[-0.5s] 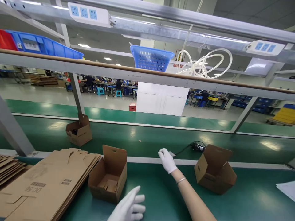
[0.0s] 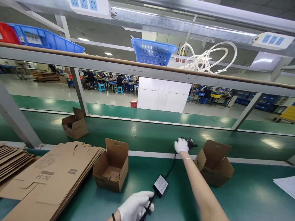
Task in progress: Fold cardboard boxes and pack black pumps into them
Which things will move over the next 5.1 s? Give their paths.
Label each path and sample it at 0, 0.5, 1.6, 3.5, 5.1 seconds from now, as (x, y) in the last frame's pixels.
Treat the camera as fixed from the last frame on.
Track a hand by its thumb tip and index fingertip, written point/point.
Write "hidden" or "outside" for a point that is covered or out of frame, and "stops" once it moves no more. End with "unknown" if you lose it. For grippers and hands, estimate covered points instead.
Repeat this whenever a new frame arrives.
brown cardboard box: (112, 168) (112, 168) (112, 168) (127, 166) (128, 169)
black pump with cable: (189, 144) (177, 143) outside (129, 171) hidden
left hand: (151, 200)/(153, 196) (151, 217)/(154, 195) outside (127, 182)/(117, 152) (129, 180)/(127, 176)
right hand: (175, 143)/(175, 143) (179, 141)/(180, 143) outside/(136, 198) (130, 174)/(123, 171) (130, 170)/(130, 166)

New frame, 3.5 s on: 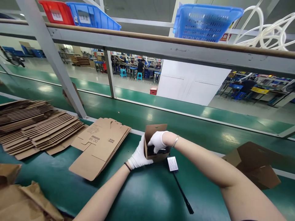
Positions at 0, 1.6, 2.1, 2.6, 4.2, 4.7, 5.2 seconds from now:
brown cardboard box: (156, 146) (157, 149) (159, 149) (157, 150) (172, 117) stops
brown cardboard box: hidden hidden hidden hidden (167, 153) (166, 142) (164, 150)
black pump with cable: (159, 150) hidden (156, 150) (152, 152) (170, 118) (170, 118) hidden
left hand: (154, 159)/(145, 132) (156, 157)/(154, 154) (151, 144)/(149, 145) unknown
right hand: (157, 152)/(149, 148) (155, 149)/(155, 147) (156, 145)/(154, 146) (158, 156)/(156, 152) (184, 138)/(176, 135) (174, 154)/(168, 149) (179, 151)/(169, 151)

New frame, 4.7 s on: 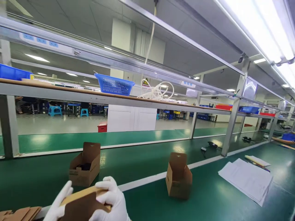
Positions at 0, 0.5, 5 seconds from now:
brown cardboard box: (83, 206) outside hidden
right hand: outside/(92, 214) (101, 210)/(91, 219) unknown

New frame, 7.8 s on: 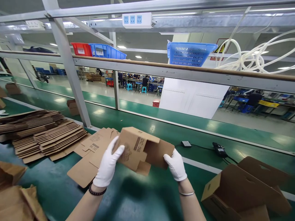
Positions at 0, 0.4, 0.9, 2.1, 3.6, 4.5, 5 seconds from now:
brown cardboard box: (141, 150) (141, 163) (132, 156) (132, 157) (132, 157) (132, 157) (156, 157)
black pump with cable: (220, 150) (220, 150) (203, 144) (180, 139) (155, 190) (145, 155) (150, 151)
left hand: (128, 147)/(117, 134) (132, 151)/(136, 143) (125, 144)/(123, 137) unknown
right hand: (163, 153)/(161, 147) (156, 154)/(159, 156) (160, 142)/(161, 140) (180, 135)/(181, 137) (152, 170)/(156, 174) (152, 159)/(151, 142) (153, 152)/(149, 142)

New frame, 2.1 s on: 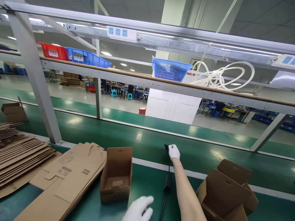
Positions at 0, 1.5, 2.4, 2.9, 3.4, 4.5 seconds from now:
brown cardboard box: (117, 177) (117, 177) (117, 177) (143, 173) (142, 172) (144, 178)
black pump with cable: (168, 149) outside (133, 177) (138, 169) hidden (152, 191)
right hand: (168, 144)/(168, 146) (141, 192)/(146, 197) (141, 178)/(140, 158) (142, 168)/(137, 157) unknown

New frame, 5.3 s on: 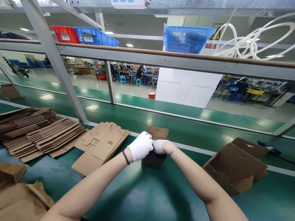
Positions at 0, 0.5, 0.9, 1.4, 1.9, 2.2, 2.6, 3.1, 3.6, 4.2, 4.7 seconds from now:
brown cardboard box: (155, 149) (156, 147) (153, 150) (163, 125) (168, 114) stops
brown cardboard box: (100, 145) (100, 145) (103, 148) (106, 149) (150, 150) (161, 152) (158, 155) (157, 151) (156, 148) (146, 137) (150, 145)
black pump with cable: (154, 153) (155, 154) (152, 151) (161, 126) stops
left hand: (149, 153)/(148, 154) (149, 151)/(149, 153) (112, 128)/(98, 122) (115, 127)/(105, 117) (137, 137)/(148, 133) (146, 142)/(146, 133) (139, 135)/(135, 136) (147, 136)/(149, 133) (154, 153)/(152, 144) (137, 135)/(121, 122) (139, 136)/(140, 135)
right hand: (155, 153)/(153, 150) (158, 153)/(155, 153) (161, 168)/(157, 155) (165, 131)/(164, 126) (161, 135)/(160, 128) (169, 138)/(161, 133) (168, 137)/(156, 130) (164, 141)/(159, 138) (165, 145)/(161, 146) (165, 137)/(163, 133) (162, 137)/(163, 138)

